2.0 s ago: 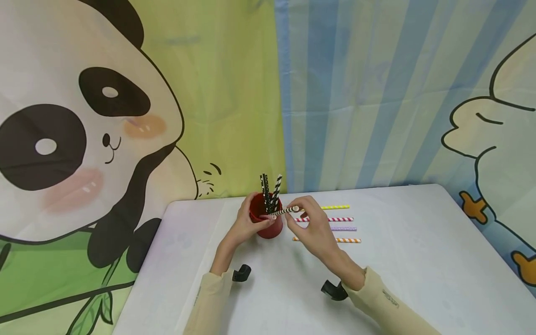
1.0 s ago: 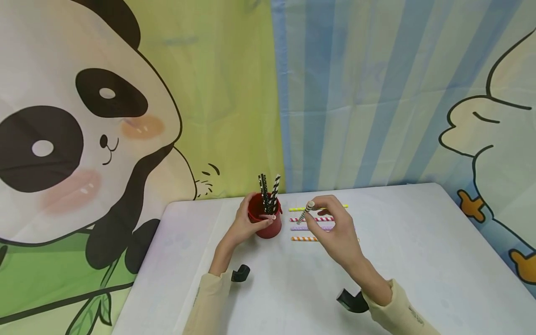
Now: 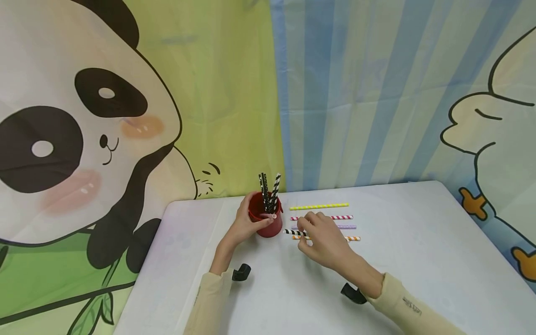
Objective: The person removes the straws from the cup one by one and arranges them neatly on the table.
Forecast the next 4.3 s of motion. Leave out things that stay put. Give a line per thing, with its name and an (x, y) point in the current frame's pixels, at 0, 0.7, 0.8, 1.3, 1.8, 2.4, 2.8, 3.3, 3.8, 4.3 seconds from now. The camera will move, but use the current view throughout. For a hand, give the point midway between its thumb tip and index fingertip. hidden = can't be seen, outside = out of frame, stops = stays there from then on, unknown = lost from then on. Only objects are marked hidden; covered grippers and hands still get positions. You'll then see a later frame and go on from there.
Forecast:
black and white striped straw: (318, 235) (326, 247) stops
right hand: (302, 237) (311, 246) (311, 246) (310, 245) (310, 246) (310, 246) (308, 247) (296, 245) (281, 236) (271, 220)

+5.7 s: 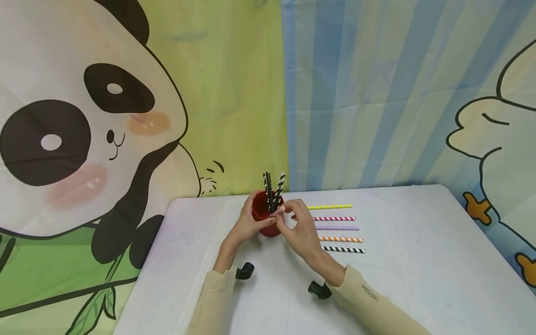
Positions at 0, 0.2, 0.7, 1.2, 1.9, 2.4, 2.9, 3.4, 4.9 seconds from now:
pink and white striped straw: (277, 211) (278, 211) (280, 213) (289, 212) (312, 220) (313, 232) (321, 250) (329, 256) (331, 261)
right hand: (277, 214) (278, 214) (282, 215) (293, 214) (302, 216) (301, 232) (303, 249) (311, 256) (312, 260)

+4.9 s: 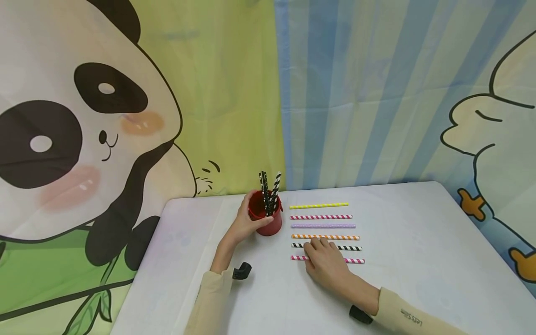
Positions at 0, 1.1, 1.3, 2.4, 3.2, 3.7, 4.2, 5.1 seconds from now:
right hand: (309, 259) (304, 254) (301, 251) (281, 213) (274, 197) stops

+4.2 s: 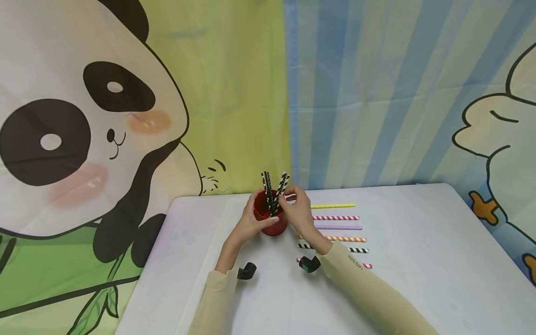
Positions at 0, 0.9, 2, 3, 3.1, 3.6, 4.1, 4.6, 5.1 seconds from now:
black and white spiral straw: (281, 192) (282, 192) (292, 191) (328, 191) (331, 193) (349, 201) (357, 205) (370, 207) (381, 207)
right hand: (280, 196) (283, 194) (291, 189) (326, 191) (329, 193) (341, 202) (351, 208) (362, 208) (371, 209)

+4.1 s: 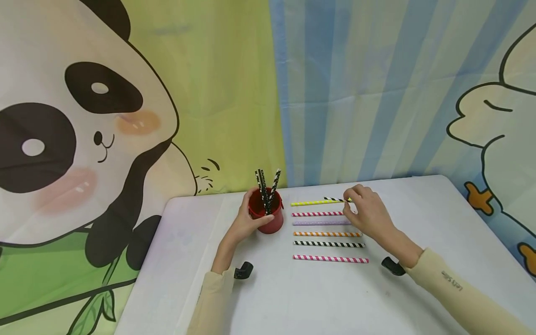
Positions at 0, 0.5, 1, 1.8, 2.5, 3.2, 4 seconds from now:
black and white spiral straw: (352, 201) (365, 202) (376, 202) (382, 203) stops
right hand: (346, 203) (357, 203) (367, 204) (372, 204) (373, 205) (364, 198) (341, 194)

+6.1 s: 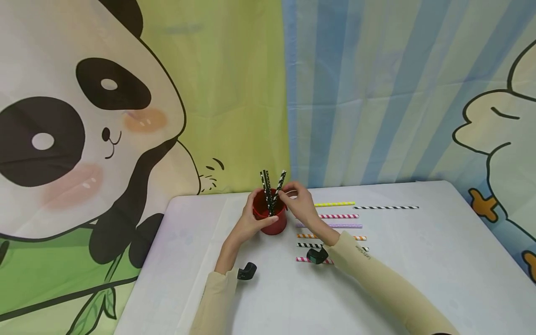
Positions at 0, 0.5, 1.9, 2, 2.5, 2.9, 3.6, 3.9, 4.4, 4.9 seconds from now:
black straw with white dots: (279, 189) (278, 189) (289, 182) (291, 181) (306, 174) (323, 177) (350, 197) (357, 202) (377, 209) (390, 216)
right hand: (279, 192) (277, 192) (287, 181) (290, 179) (308, 173) (324, 176) (339, 196) (346, 202) (367, 210) (377, 217)

